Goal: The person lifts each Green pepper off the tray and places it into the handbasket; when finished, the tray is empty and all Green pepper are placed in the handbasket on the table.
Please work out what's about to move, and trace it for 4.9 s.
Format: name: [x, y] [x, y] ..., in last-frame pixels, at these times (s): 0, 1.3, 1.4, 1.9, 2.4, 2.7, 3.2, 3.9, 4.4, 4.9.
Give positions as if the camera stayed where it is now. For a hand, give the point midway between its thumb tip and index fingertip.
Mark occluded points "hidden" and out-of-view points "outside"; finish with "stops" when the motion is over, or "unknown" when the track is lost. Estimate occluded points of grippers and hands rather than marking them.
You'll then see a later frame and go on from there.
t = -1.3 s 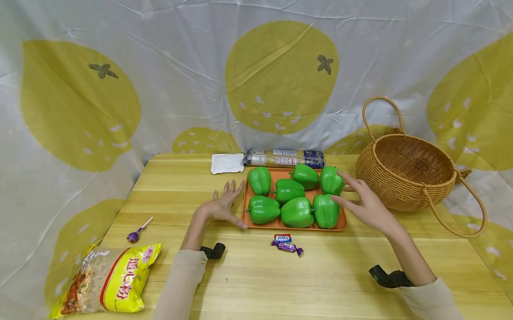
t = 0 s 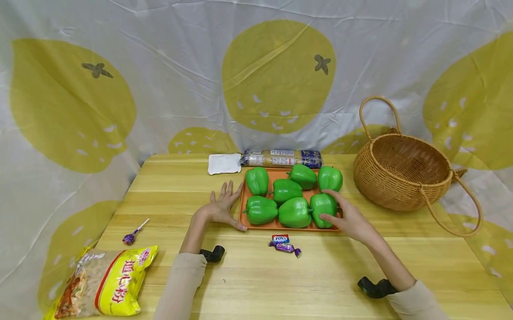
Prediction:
green bell pepper: [323, 211] [372, 162] [383, 154] [410, 145] [404, 160] [400, 164] [396, 165] [397, 172] [398, 177] [398, 177]
right hand: [317, 203] [370, 154] [382, 146] [406, 132] [400, 147] [398, 152] [399, 153] [366, 147] [325, 176] [317, 176]

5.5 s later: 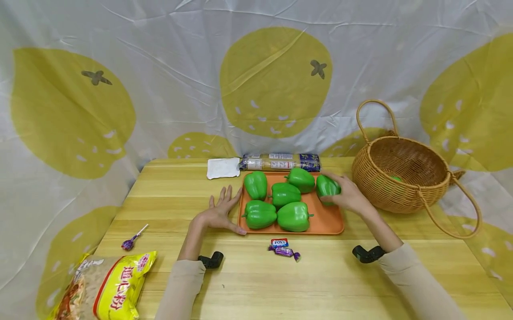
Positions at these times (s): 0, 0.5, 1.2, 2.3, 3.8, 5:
green bell pepper: [328, 188] [333, 198] [363, 173] [407, 160] [410, 176] [410, 176]
right hand: [317, 184] [324, 194] [359, 167] [405, 150] [322, 176] [289, 221]

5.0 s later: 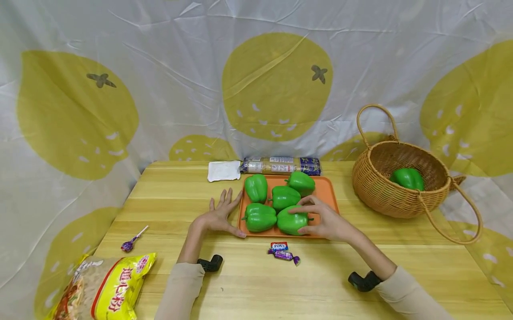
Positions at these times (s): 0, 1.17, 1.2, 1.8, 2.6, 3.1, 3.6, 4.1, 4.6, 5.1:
green bell pepper: [293, 220] [339, 185] [342, 182] [374, 155] [396, 160] [395, 171] [384, 166] stops
right hand: [289, 224] [340, 185] [342, 182] [378, 148] [395, 151] [394, 159] [390, 154] [323, 165] [274, 201] [271, 203]

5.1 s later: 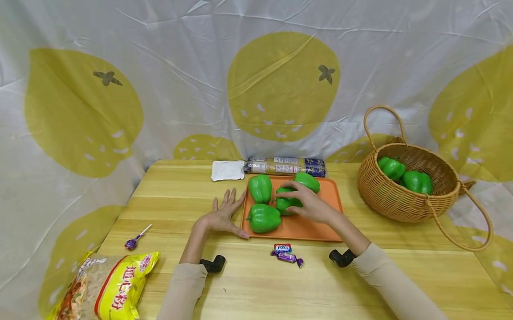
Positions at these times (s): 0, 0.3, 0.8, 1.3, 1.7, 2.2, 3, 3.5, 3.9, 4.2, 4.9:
green bell pepper: [289, 201] [289, 202] [303, 211] [346, 201] [388, 166] [409, 147] [398, 171] hidden hidden hidden hidden
right hand: [275, 204] [276, 206] [289, 213] [334, 198] [380, 156] [406, 134] [390, 156] [388, 153] [365, 145] [323, 162] [293, 182]

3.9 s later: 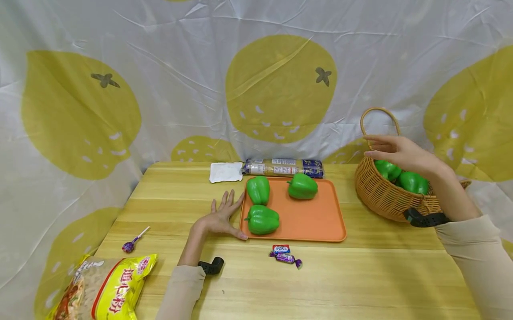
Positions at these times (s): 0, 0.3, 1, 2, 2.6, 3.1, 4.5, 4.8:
green bell pepper: [303, 187] [303, 187] [302, 186] [305, 189] [319, 198] [340, 193] [409, 157] [409, 161]
right hand: [362, 145] [320, 163] [291, 183] [295, 185] [307, 193] [332, 185] [398, 143] [396, 147]

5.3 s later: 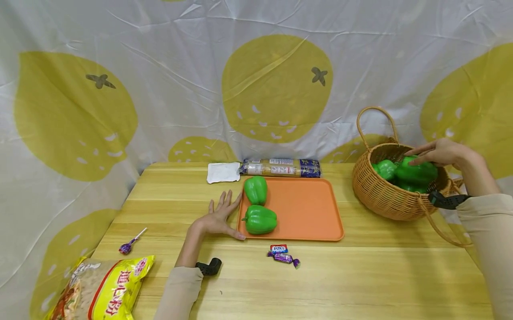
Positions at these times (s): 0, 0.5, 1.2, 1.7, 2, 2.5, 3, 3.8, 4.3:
green bell pepper: [261, 220] [261, 220] [261, 220] [260, 220] [259, 222] [263, 222] [298, 207] [371, 158] [391, 157]
right hand: [402, 158] [393, 153] [273, 194] [248, 216] [244, 220] [248, 221] [284, 204] [363, 147] [387, 141]

